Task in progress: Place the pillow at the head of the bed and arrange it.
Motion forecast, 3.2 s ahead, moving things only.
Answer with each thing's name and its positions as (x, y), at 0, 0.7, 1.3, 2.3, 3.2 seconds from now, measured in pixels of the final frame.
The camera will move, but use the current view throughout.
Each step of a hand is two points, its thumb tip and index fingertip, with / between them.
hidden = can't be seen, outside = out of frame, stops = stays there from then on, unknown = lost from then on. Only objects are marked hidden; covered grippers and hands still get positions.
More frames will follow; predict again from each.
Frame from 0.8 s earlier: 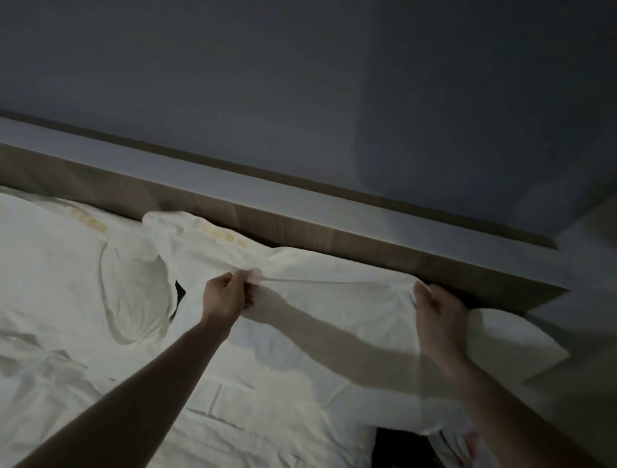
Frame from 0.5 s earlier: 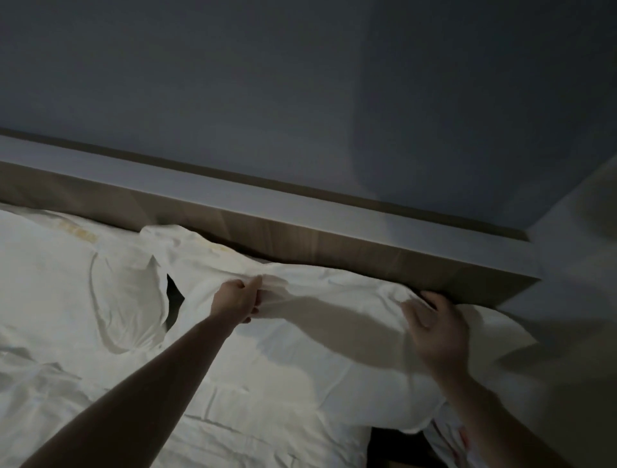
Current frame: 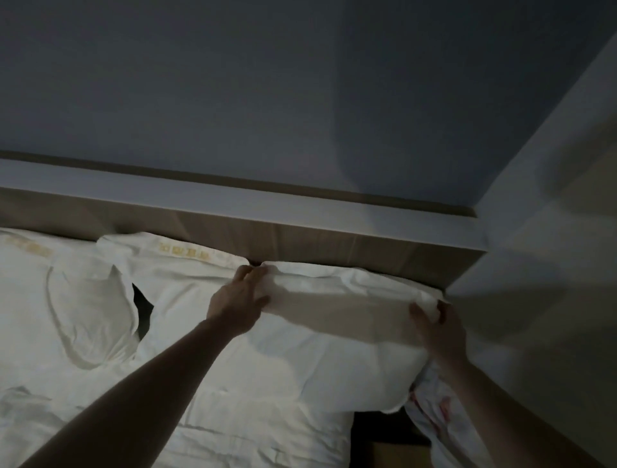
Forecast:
white pillow with gold lettering: (284, 328) (302, 329) (290, 336) (245, 328) (255, 318)
left hand: (269, 297)/(266, 267) (279, 275)/(274, 275) (212, 298)/(182, 283) (153, 285)/(155, 293) (78, 287)/(84, 293)
right hand: (408, 306)/(426, 308) (427, 309)/(461, 313) (316, 310)/(325, 277) (250, 288)/(248, 272) (257, 290)/(254, 277)

